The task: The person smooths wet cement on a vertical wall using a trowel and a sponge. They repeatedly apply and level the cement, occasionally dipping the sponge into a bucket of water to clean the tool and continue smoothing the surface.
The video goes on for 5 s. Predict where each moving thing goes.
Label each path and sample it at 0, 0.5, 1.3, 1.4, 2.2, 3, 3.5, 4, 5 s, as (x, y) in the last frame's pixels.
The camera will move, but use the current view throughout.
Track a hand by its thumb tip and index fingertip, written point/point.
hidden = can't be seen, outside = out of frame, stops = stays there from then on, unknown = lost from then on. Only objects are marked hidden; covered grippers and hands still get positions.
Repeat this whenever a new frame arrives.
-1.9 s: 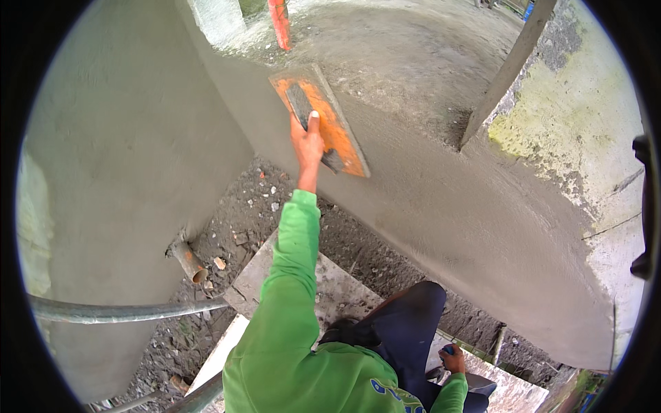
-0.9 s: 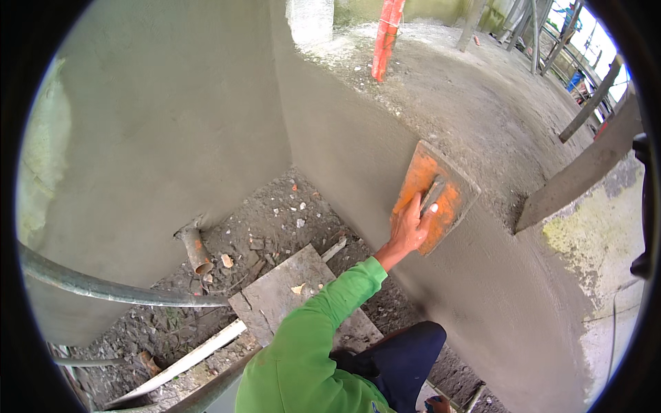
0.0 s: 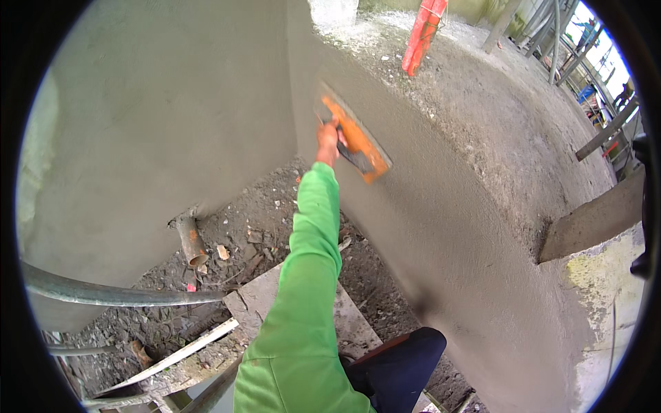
orange plastering float: (353, 134) (373, 126) (371, 173) (379, 183) (389, 124) (380, 294) (331, 280) (313, 309) (323, 284)
blue sponge: hidden hidden hidden hidden hidden (435, 411) (434, 398) (438, 395) (431, 394)
left hand: (336, 116)/(339, 127) (358, 104)/(359, 115) (348, 140)/(352, 148) (360, 157)/(361, 162) (376, 102)/(375, 109) (385, 291)/(382, 292) (340, 274)/(327, 268) (326, 312)/(318, 301) (330, 285)/(329, 274)
right hand: (424, 402)/(422, 404) (429, 403)/(428, 405) (418, 412)/(418, 412) (419, 410)/(419, 410) (435, 396)/(437, 395) (428, 411)/(434, 407) (428, 399)/(433, 395) stops

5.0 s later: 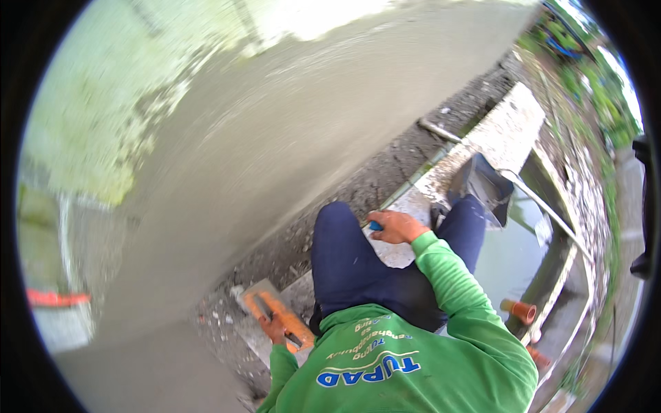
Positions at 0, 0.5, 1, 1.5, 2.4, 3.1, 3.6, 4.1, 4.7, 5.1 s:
orange plastering float: (277, 316) (247, 299) (284, 292) (290, 287) (291, 285) (293, 279) (289, 280) (318, 233) (385, 126) (469, 89)
blue sponge: (376, 225) (384, 220) (387, 218) (389, 215) (389, 217) (394, 220) (516, 177) (500, 194) (535, 227) (559, 238)
gray plastic bucket: (481, 190) (481, 190) (481, 190) (481, 190) (481, 190) (481, 190) (481, 190) (481, 190) (522, 225) (546, 244)
left hand: (276, 311)/(268, 310) (237, 291)/(229, 292) (286, 300)/(282, 297) (293, 295)/(288, 291) (294, 293)/(288, 287) (292, 286)/(285, 278) (289, 282)/(283, 275) (376, 251)/(370, 244) (442, 174)/(433, 167) (474, 97)/(470, 94)
right hand: (377, 236)/(375, 220) (385, 231)/(382, 211) (388, 230)/(385, 210) (391, 229)/(387, 209) (390, 230)/(387, 208) (396, 232)/(394, 213) (503, 184)/(508, 173) (496, 192)/(494, 187) (533, 222)/(532, 220) (560, 231)/(557, 241)

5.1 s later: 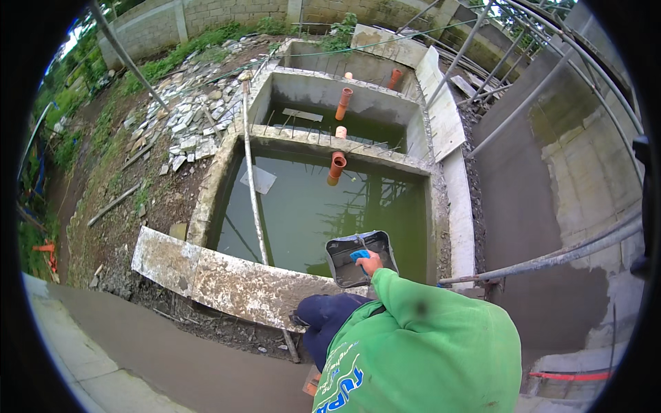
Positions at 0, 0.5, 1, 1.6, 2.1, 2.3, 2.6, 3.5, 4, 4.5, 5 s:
orange plastering float: (312, 382) (195, 342) (192, 344) (158, 327) (143, 322) (132, 303) (130, 295) (100, 206) (105, 193) (88, 199) (72, 205)
blue sponge: (359, 256) (346, 256) (309, 240) (225, 208) (158, 190) (139, 180) (115, 189) (83, 251) (74, 260) (68, 252) (61, 243)
gray plastic bucket: (360, 258) (332, 269) (297, 250) (219, 224) (165, 208) (149, 199) (127, 204) (92, 258) (85, 264) stops
left hand: (317, 377)/(310, 378) (197, 338)/(191, 338) (191, 342)/(187, 344) (156, 322)/(155, 326) (140, 319)/(141, 322) (131, 301)/(132, 306) (129, 294)/(131, 300) (97, 203)/(100, 204) (105, 191)/(109, 190) (91, 196)/(97, 192) (70, 209)/(73, 209)
right hand: (358, 261)/(360, 255) (338, 259)/(348, 256) (300, 242)/(308, 239) (219, 209)/(225, 210) (155, 189)/(161, 189) (136, 182)/(140, 181) (113, 194)/(117, 193) (85, 254)/(87, 253) (74, 260)/(76, 264) (71, 248)/(73, 253) (60, 243)/(62, 247)

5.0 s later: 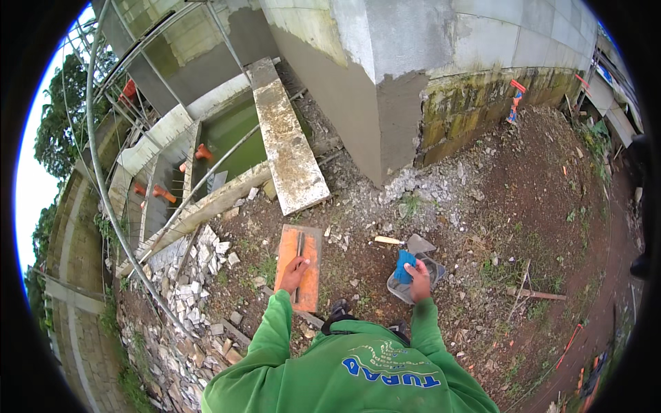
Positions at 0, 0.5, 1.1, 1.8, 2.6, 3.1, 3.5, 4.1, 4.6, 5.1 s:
orange plastering float: (299, 267) (378, 264) (443, 298) (425, 412) (441, 372) (453, 345) (447, 315) (472, 271) (515, 288) (420, 105)
blue sponge: (405, 266) (388, 265) (399, 268) (401, 285) hidden hidden (426, 294) (375, 271) (330, 248) (254, 276)
crumpled plastic wrapper: hidden hidden hidden hidden (414, 292) (494, 271) stops
left hand: (309, 264)/(307, 262) (390, 268)/(392, 262) (398, 276)/(402, 259) (404, 286)/(396, 282) (433, 282)/(431, 282) (396, 294)/(398, 283) (433, 290)/(423, 286) (489, 262)/(480, 268) (333, 256)/(324, 245) (265, 279)/(254, 269)
right hand: (407, 266)/(409, 260) (400, 263)/(397, 264) (445, 308)/(445, 308) outside (440, 378)/(442, 377) (453, 348)/(454, 349) (448, 316)/(449, 316) (477, 268)/(476, 267) (520, 276)/(521, 274) (422, 111)/(422, 112)

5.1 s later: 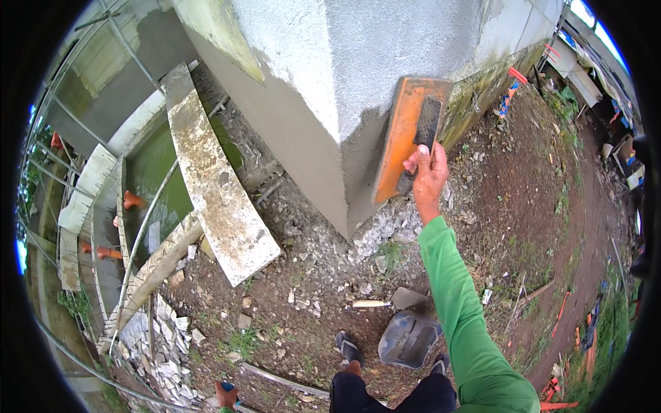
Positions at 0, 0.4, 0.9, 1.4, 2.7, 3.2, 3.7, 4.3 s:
orange plastering float: (412, 139) (405, 107) (354, 155) (400, 134) (343, 163) (388, 136) (373, 98) (403, 99)
blue sponge: (228, 389) outside outside hidden outside hidden hidden hidden
left hand: (240, 389)/(223, 380) (255, 411)/(238, 410) outside outside outside outside outside outside
right hand: (419, 156)/(417, 153) (401, 125)/(405, 124) (371, 161)/(376, 158) (395, 141)/(403, 143) (363, 174)/(363, 165) (389, 153)/(394, 148) (385, 128)/(393, 128) (405, 106)/(411, 110)

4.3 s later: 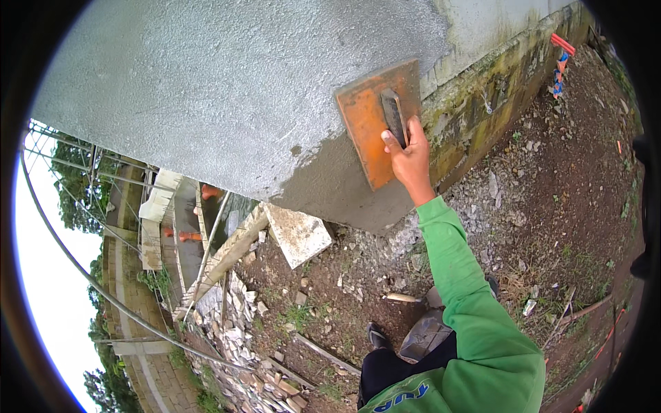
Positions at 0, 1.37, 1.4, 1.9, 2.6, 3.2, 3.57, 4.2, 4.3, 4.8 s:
orange plastering float: (382, 121) (368, 152) (364, 144) (382, 151) (362, 203) (389, 153) (376, 173) (364, 203) (376, 185) (377, 170)
left hand: (267, 396)/(255, 393) (282, 397)/(267, 393) (281, 400)/(267, 396) outside (307, 411)/outside outside outside outside outside outside
right hand: (383, 130)/(395, 131) (364, 166)/(381, 161) (360, 153)/(378, 147) (382, 165)/(396, 160) (378, 206)/(374, 200) (387, 178)/(389, 168) (383, 193)/(381, 181) (376, 209)/(370, 203) (390, 193)/(385, 185) (390, 181)/(385, 170)

